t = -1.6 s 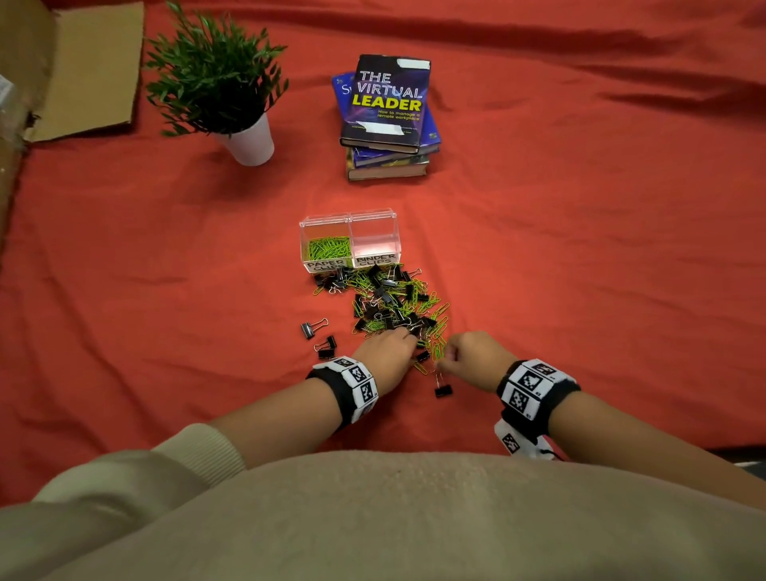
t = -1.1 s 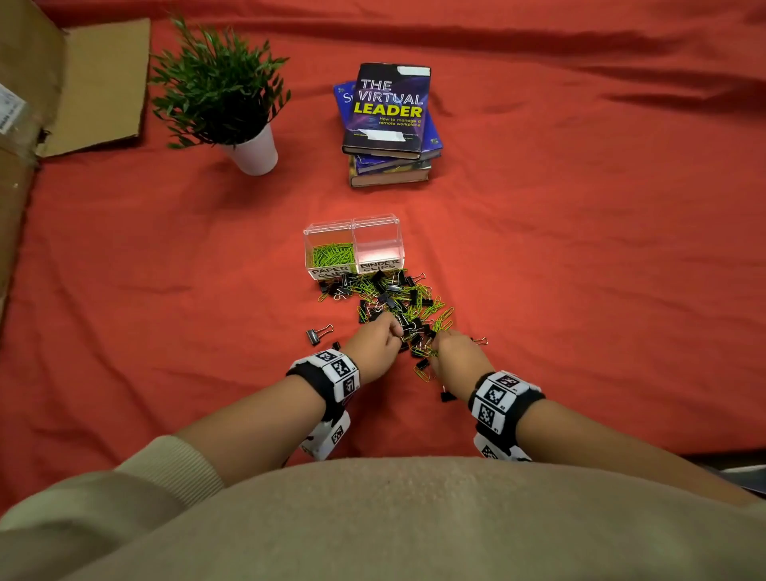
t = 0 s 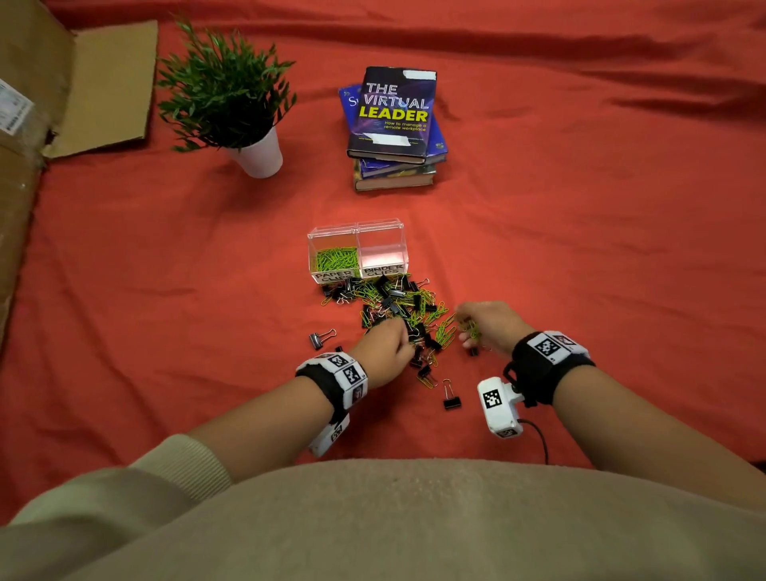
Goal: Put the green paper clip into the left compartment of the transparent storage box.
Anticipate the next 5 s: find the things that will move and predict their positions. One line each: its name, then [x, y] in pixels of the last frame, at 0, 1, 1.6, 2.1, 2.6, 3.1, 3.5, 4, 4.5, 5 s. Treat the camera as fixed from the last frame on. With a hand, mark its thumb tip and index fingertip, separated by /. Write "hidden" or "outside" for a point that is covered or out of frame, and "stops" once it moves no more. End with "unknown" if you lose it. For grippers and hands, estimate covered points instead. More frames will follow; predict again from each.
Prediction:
transparent storage box: [358, 253] [358, 253] [358, 253] [358, 253] [358, 253] [358, 253] [354, 245] [347, 241] stops
bunch of green paper clips: [472, 329] [434, 339] [330, 229] hidden hidden hidden hidden hidden hidden hidden
left hand: [407, 343]/[404, 345] [355, 314]/[354, 318] [328, 309]/[327, 314] [319, 246]/[330, 246] [339, 313]/[355, 296] [337, 317]/[342, 304] [341, 295]/[345, 286] [367, 292]/[367, 289] [356, 306]/[361, 289] [344, 306]/[346, 303]
right hand: [457, 310]/[457, 321] [424, 335]/[426, 332] [329, 237]/[330, 238] [365, 265]/[356, 269] [385, 307]/[374, 291] [396, 294]/[386, 273] [393, 301]/[398, 280] [381, 303]/[386, 277] [391, 305]/[394, 296] [360, 251]/[366, 263]

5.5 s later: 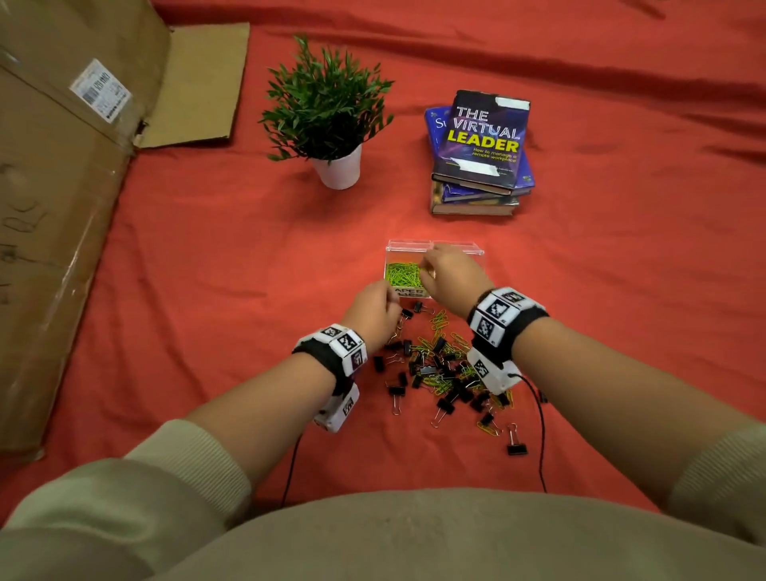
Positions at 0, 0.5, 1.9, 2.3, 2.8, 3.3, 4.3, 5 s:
bunch of green paper clips: hidden hidden hidden hidden [440, 337] hidden hidden [454, 348]
left hand: [391, 302]/[395, 303] [400, 287]/[405, 287] [373, 336]/[378, 325] [379, 324]/[379, 320] [393, 318]/[390, 306] [387, 328]/[381, 315] [416, 309]/[398, 324] [406, 323]/[401, 328]
right hand: [422, 270]/[423, 269] [452, 332]/[439, 323] [416, 339]/[437, 342] [425, 348]/[434, 349] [436, 320]/[427, 330] [440, 320]/[434, 321] [428, 359]/[432, 349] [438, 333]/[439, 340]

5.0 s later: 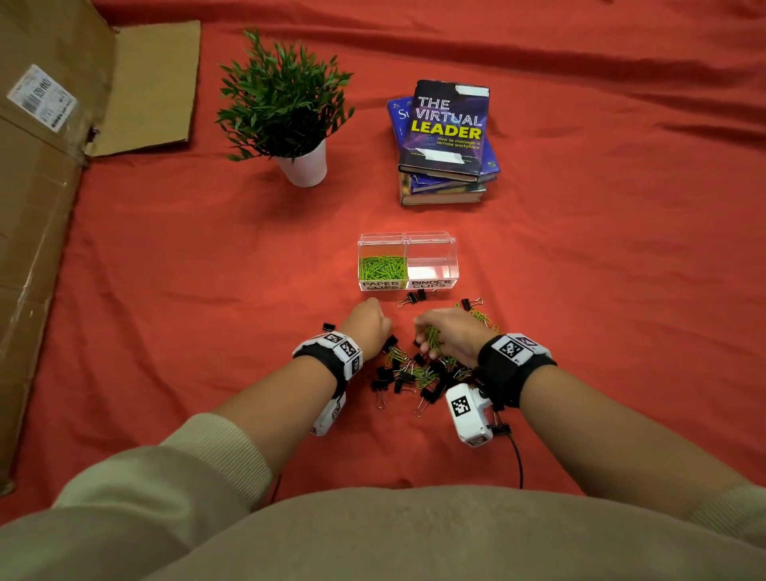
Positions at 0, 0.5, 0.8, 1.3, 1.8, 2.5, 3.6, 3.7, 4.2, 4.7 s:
bunch of green paper clips: [432, 337] [438, 339] [442, 341] [449, 344] hidden hidden hidden hidden [435, 351] [444, 364]
left hand: [384, 316]/[379, 321] [372, 323]/[373, 335] [390, 333]/[385, 328] [393, 352]/[385, 344] [393, 354]/[384, 349] [388, 344]/[393, 358] [395, 364]/[397, 354] [397, 365]/[396, 354] [389, 339]/[402, 342] [407, 375]/[413, 369]
right hand: [415, 323]/[416, 330] [396, 353]/[399, 347] [407, 329]/[406, 338] [430, 331]/[429, 341] [444, 355]/[444, 350] [427, 361]/[425, 361] [426, 378]/[423, 361] [426, 376]/[421, 365] [434, 345]/[423, 346] [429, 351]/[427, 361]

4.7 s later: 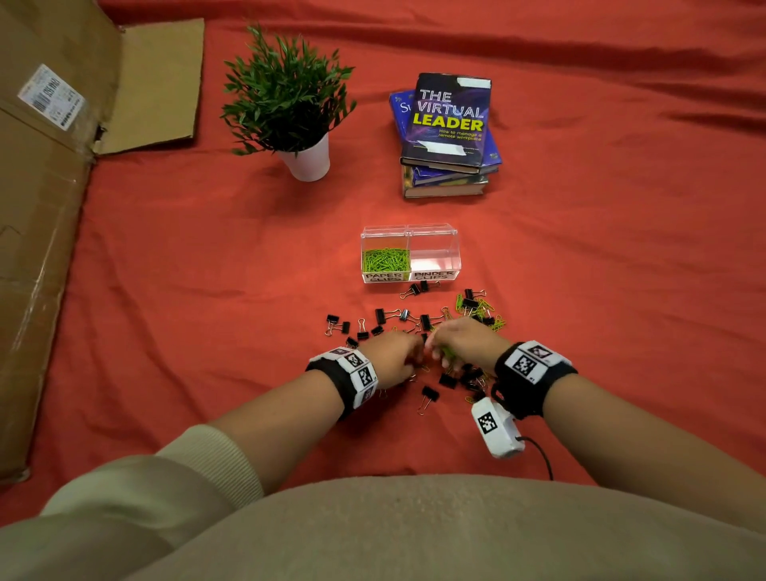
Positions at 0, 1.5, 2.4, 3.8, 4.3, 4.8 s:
bunch of green paper clips: [446, 353] [434, 322] hidden hidden hidden hidden
left hand: [410, 365]/[417, 359] [392, 333]/[387, 326] [396, 251]/[395, 244] [421, 312]/[415, 305] [405, 314]/[414, 304] [400, 324]/[398, 314]
right hand: [432, 341]/[430, 350] [423, 310]/[422, 315] [471, 288]/[464, 289] [497, 294]/[504, 289] [473, 306]/[462, 301] [450, 338]/[443, 320]

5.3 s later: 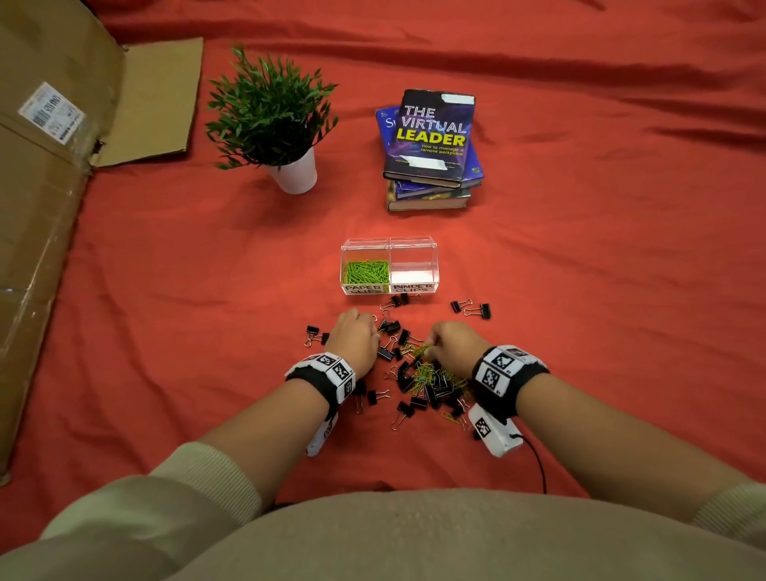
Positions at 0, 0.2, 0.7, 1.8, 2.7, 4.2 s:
bunch of green paper clips: [424, 350] [436, 334] [457, 327] [433, 330] hidden hidden
left hand: [376, 330]/[372, 332] [380, 327]/[384, 325] [397, 333]/[398, 327] [395, 341]/[389, 337] [353, 266]/[356, 266] [394, 336]/[400, 329]
right hand: [426, 351]/[430, 349] [434, 339]/[433, 334] [460, 321]/[458, 325] [425, 338]/[423, 338] [416, 288]/[404, 293] [431, 342]/[424, 336]

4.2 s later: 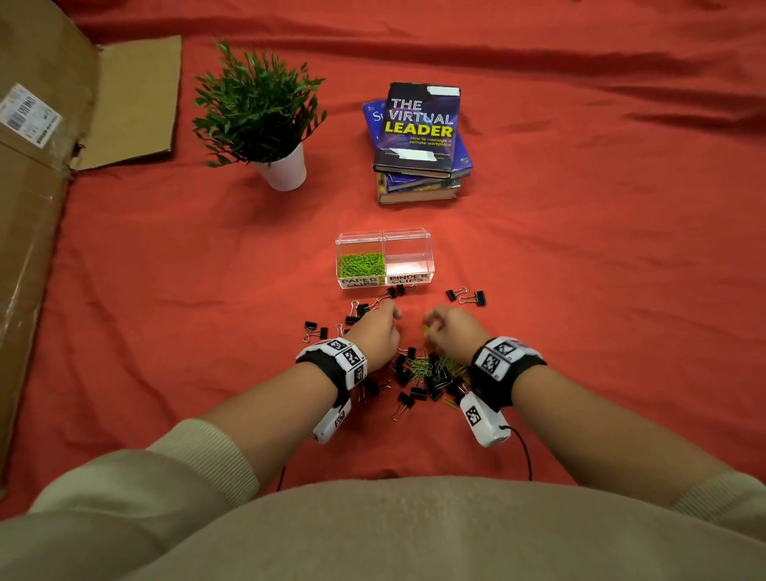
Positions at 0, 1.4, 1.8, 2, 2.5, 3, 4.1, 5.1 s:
bunch of green paper clips: [427, 328] [460, 338] [419, 273] [386, 245] hidden hidden hidden hidden
left hand: [393, 326]/[399, 320] [411, 350]/[405, 347] [388, 333]/[382, 338] [378, 332]/[375, 338] [367, 330]/[362, 327] [359, 309]/[366, 327] [373, 324]/[373, 325] [381, 353]/[381, 347]
right hand: [429, 331]/[422, 326] [454, 345]/[456, 345] [415, 280]/[419, 282] [375, 254]/[381, 254] [387, 252]/[377, 251] [396, 338]/[393, 332] [411, 361]/[416, 348] [463, 312]/[462, 320]

